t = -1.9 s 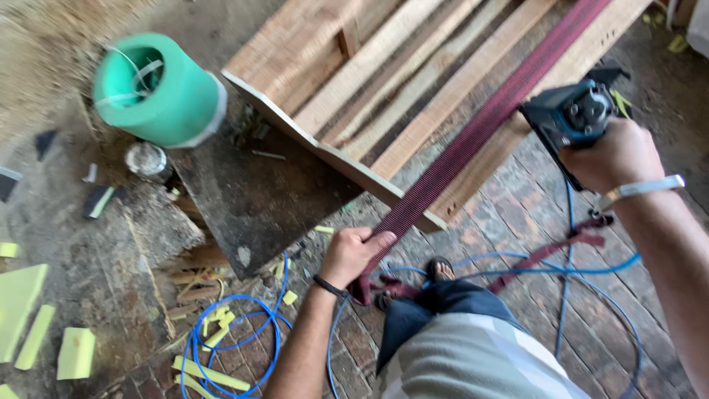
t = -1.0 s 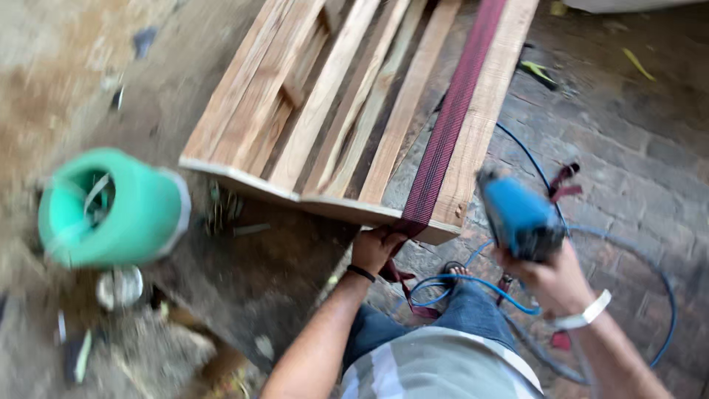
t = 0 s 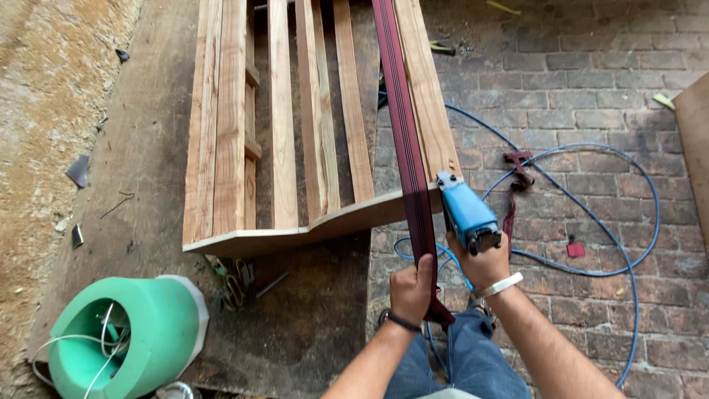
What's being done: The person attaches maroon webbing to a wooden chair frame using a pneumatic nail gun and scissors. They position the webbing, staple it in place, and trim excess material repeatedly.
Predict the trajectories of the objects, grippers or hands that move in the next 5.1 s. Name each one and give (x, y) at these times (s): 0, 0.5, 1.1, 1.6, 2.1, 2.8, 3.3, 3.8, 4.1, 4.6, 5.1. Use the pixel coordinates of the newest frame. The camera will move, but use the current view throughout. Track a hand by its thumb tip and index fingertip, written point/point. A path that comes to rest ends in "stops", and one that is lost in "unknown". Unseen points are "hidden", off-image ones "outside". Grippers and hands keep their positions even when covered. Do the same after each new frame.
blue pneumatic nail gun: (466, 215) (445, 243) (439, 242) (419, 242) (460, 229) (417, 60) (346, 113) (341, 118) (348, 112) stops
large brass-handled scissors: (225, 279) (225, 279) (225, 279) (225, 279) (225, 279) (225, 279) (225, 279) (212, 257) (210, 269) (397, 155) (541, 100)
maroon webbing strip: (403, 122) (400, 119) (402, 123) (402, 122) (398, 107) (383, 0) (388, 24) (388, 24) (388, 24) (388, 24) (393, 44)
left hand: (426, 259)/(428, 284) (414, 214)/(408, 224) (413, 212)/(409, 218) (412, 216)/(409, 215) (410, 207)/(406, 214) (421, 165)/(417, 164) (276, 262)/(272, 259) (229, 255)/(213, 267) (214, 259)/(216, 265) (415, 138)/(421, 150) (442, 142)/(431, 153)
right hand: (447, 236)/(456, 235) (431, 265)/(443, 269) (421, 257)/(431, 259) (413, 268)/(424, 238) (453, 247)/(462, 223) (437, 91)/(415, 39) (350, 140)/(316, 127) (338, 140)/(318, 118) (331, 142)/(317, 128) (449, 194)/(436, 203) (576, 105)/(584, 104)

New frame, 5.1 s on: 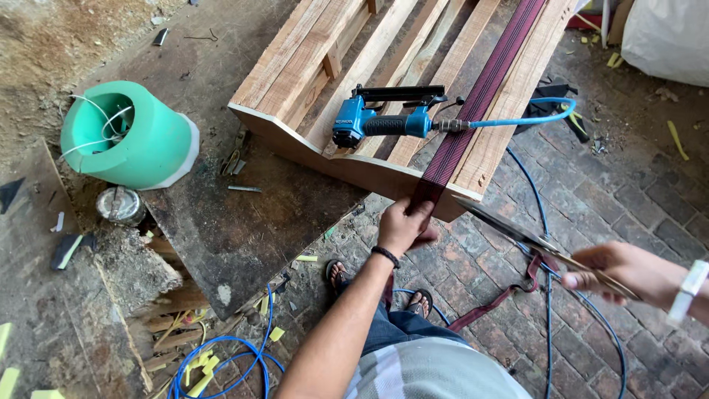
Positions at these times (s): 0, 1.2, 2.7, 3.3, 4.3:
blue pneumatic nail gun: (385, 117) (385, 117) (385, 117) (398, 36) outside
large brass-handled scissors: (543, 248) (274, 176) (274, 176) hidden hidden
maroon webbing strip: (487, 89) (497, 47) stops
maroon webbing strip: hidden (227, 221) (414, 156) (417, 45) outside
left hand: (431, 204)/(421, 204) (210, 203)/(221, 215) (405, 137)/(420, 147) (407, 31)/(419, 35) outside
right hand: (559, 280)/(577, 286) (271, 193)/(276, 187) (485, 165)/(477, 151) (433, 59)/(426, 16) outside

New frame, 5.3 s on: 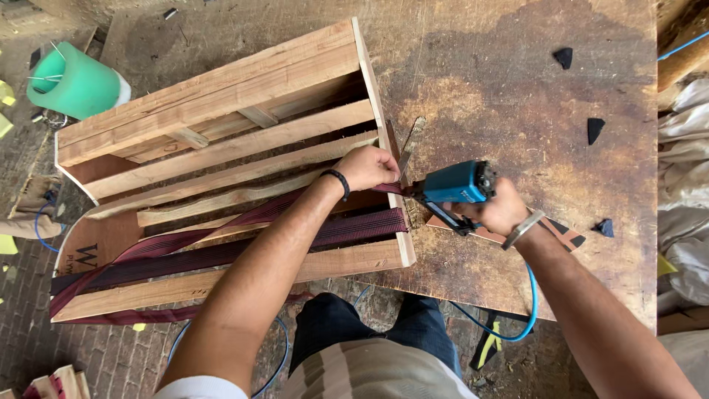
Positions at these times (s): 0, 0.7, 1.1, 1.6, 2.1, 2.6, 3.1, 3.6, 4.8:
blue pneumatic nail gun: (452, 191) (442, 180) (441, 173) (446, 200) (376, 309) (123, 390) outside (18, 322) (41, 286)
maroon webbing strip: (249, 219) (283, 202) (284, 201) (292, 193) (165, 238) (78, 264) (79, 273) (27, 257) (130, 248)
left hand: (396, 177)/(395, 175) (387, 175)/(376, 162) (380, 173)/(372, 164) (315, 224)/(300, 189) (174, 245)/(172, 248) (76, 265)/(85, 271) (38, 285)/(34, 292) (47, 262)/(46, 271) (139, 270)/(137, 266)
right hand: (451, 207)/(452, 192) (444, 199)/(440, 192) (438, 188)/(437, 180) (439, 220)/(446, 200) (357, 306)/(363, 317) (115, 394)/(128, 389) outside (15, 311)/(24, 315) (37, 277)/(39, 285)

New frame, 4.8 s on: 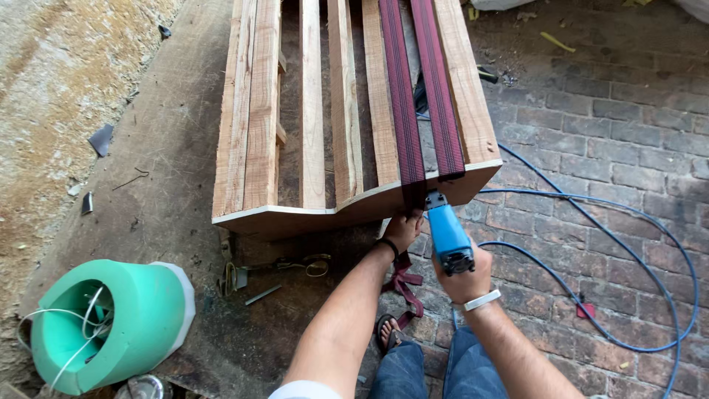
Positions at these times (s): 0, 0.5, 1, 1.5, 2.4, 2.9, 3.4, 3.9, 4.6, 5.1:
blue pneumatic nail gun: (448, 235) (436, 231) (416, 235) (469, 119) (440, 114) stops
large brass-handled scissors: (290, 265) (290, 265) (290, 265) (290, 265) (278, 269) (372, 253) (532, 175) (485, 169) (271, 322) (223, 335)
maroon webbing strip: (401, 89) (403, 97) (401, 102) (399, 82) (392, 67) (392, 67) (396, 48) (394, 45) (405, 158) (405, 158)
long maroon webbing length: hidden hidden hidden hidden hidden hidden hidden hidden (303, 345) (305, 302)
left hand: (420, 208)/(415, 227) (417, 213)/(414, 229) (419, 221)/(418, 220) (424, 218)/(438, 235) (296, 270)/(300, 260) (397, 251)/(394, 243) (416, 203)/(407, 206) (427, 210)/(436, 221) (297, 340)/(310, 339) (295, 287)/(300, 276)
right hand: (434, 251)/(446, 236) (422, 246)/(436, 224) (411, 254)/(422, 225) (461, 167)/(456, 92) (377, 272)/(366, 265) (427, 267)/(412, 249) (564, 195)/(594, 186) (497, 187)/(531, 178) (307, 311)/(310, 312) (363, 168)/(359, 162)

